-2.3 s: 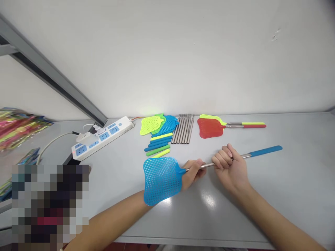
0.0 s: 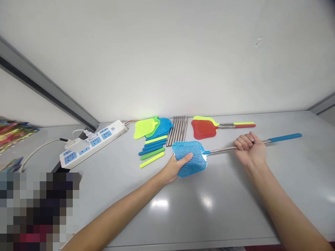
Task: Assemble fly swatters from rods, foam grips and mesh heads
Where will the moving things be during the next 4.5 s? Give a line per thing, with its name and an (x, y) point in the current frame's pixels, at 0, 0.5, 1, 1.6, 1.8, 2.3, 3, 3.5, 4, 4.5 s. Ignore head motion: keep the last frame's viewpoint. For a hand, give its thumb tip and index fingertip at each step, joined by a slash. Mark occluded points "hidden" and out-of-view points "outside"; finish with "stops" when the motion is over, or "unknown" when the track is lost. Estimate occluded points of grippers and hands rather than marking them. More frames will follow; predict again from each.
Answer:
blue fly swatter: (233, 148) (232, 150) (230, 151) (230, 147) (230, 149) (230, 153) (227, 156) (228, 154) stops
left hand: (193, 154)/(194, 147) (193, 154)/(194, 147) (195, 155)/(196, 148) (196, 155)/(198, 147) (198, 158)/(199, 151) (200, 162)/(201, 157) (200, 162)/(201, 158) (201, 160)/(201, 156) (199, 159)/(200, 152) (199, 159)/(200, 153)
right hand: (249, 133)/(256, 142) (245, 135)/(249, 145) (239, 137)/(245, 147) (240, 132)/(246, 136) (244, 132)/(250, 140) (243, 135)/(249, 148) (237, 140)/(241, 154) (236, 137)/(243, 149) (238, 134)/(245, 144) (247, 136)/(254, 146)

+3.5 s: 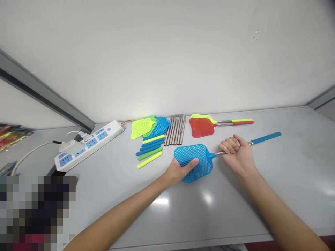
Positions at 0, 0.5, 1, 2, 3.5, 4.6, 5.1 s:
blue fly swatter: (225, 152) (222, 150) (223, 151) (219, 154) (216, 149) (215, 153) (216, 154)
left hand: (198, 160)/(198, 155) (196, 158)/(197, 151) (195, 158)/(197, 152) (193, 159)/(194, 153) (195, 155)/(193, 147) (195, 157)/(193, 151) (195, 157)/(194, 151)
right hand: (233, 135)/(240, 147) (235, 132)/(242, 141) (244, 134)/(251, 143) (240, 138)/(244, 149) (239, 130)/(245, 139) (237, 137)/(240, 147) (236, 137)/(239, 149)

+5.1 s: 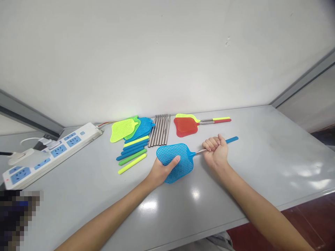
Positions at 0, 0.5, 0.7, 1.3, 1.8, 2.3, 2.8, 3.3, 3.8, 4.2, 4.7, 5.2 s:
blue fly swatter: (199, 152) (200, 150) (199, 149) (194, 140) (193, 139) (195, 137) (194, 136) (200, 132) (209, 130) (204, 128) (201, 126) (201, 126)
left hand: (179, 157)/(178, 151) (180, 156)/(180, 149) (176, 153)/(178, 147) (165, 146)/(167, 143) (165, 145)/(168, 139) (168, 146)/(171, 145) (166, 145)/(171, 146) (167, 147)/(170, 148) (167, 148)/(172, 150) (168, 148)/(173, 150) (168, 148)/(173, 151) (174, 152)/(179, 157)
right hand: (216, 135)/(218, 146) (218, 131)/(221, 141) (219, 131)/(220, 140) (213, 130)/(209, 133) (200, 133)/(203, 133) (201, 132)/(199, 132) (197, 134)/(198, 133) (205, 129)/(207, 128) (211, 127)/(214, 127) (212, 129)/(210, 126) (212, 127)/(209, 126) (194, 135)/(189, 137)

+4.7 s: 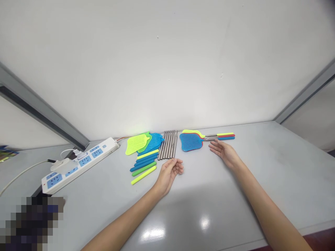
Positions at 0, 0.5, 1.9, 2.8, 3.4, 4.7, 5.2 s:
telescopic metal rod: (173, 144) (173, 144) (173, 144) (173, 144) (171, 142) (177, 159) (163, 165)
left hand: (177, 160)/(182, 163) (182, 163)/(187, 169) (143, 150)/(140, 145) (169, 165)/(172, 156) (177, 153)/(175, 152) (189, 172)/(188, 176) (183, 165)/(183, 165)
right hand: (217, 141)/(214, 140) (201, 148)/(196, 150) (194, 154)/(189, 156) (181, 158)/(178, 155) (182, 153)/(178, 152) (183, 162)/(175, 161) (183, 163)/(173, 162)

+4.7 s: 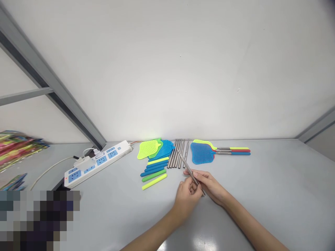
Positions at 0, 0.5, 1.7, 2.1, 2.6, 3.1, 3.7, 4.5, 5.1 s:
telescopic metal rod: (189, 169) (175, 173) (176, 185) (173, 194) (153, 187) (160, 187) (163, 181) (170, 177) (176, 174)
yellow foam grip: (154, 181) (154, 181) (154, 181) (154, 181) hidden hidden (198, 180) (210, 169) (209, 169)
left hand: (200, 185)/(198, 189) (194, 176)/(194, 176) (180, 175)/(195, 176) (178, 183)/(196, 182) (157, 174)/(175, 171) (166, 174)/(183, 175) (167, 169)/(182, 172) (176, 166)/(189, 170) (179, 165)/(189, 168)
right hand: (195, 173)/(186, 171) (195, 174)/(185, 171) (200, 168)/(195, 172) (191, 176)/(184, 177) (172, 178)/(174, 182) unknown

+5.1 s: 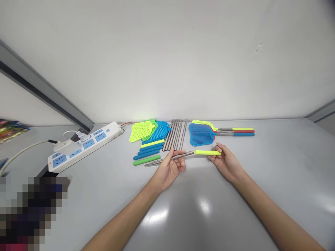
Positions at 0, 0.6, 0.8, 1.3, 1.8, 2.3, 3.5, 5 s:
telescopic metal rod: (170, 158) (170, 159) (169, 160) (169, 158) (169, 159) (169, 160) (183, 166) (182, 169)
yellow foam grip: (207, 153) (208, 154) (208, 155) (205, 153) (202, 152) (200, 154) (208, 153) (208, 161)
left hand: (174, 149)/(184, 152) (176, 150)/(187, 153) (179, 152)/(191, 155) (178, 152)/(189, 153) (179, 153)/(188, 153) (180, 153)/(188, 152) (186, 159)/(187, 172) (185, 162)/(189, 181)
right hand: (217, 142)/(222, 152) (216, 142)/(222, 153) (217, 142)/(222, 154) (216, 142)/(217, 150) (210, 149)/(206, 149) (208, 152)/(203, 151) (218, 143)/(214, 149) (211, 149)/(213, 166)

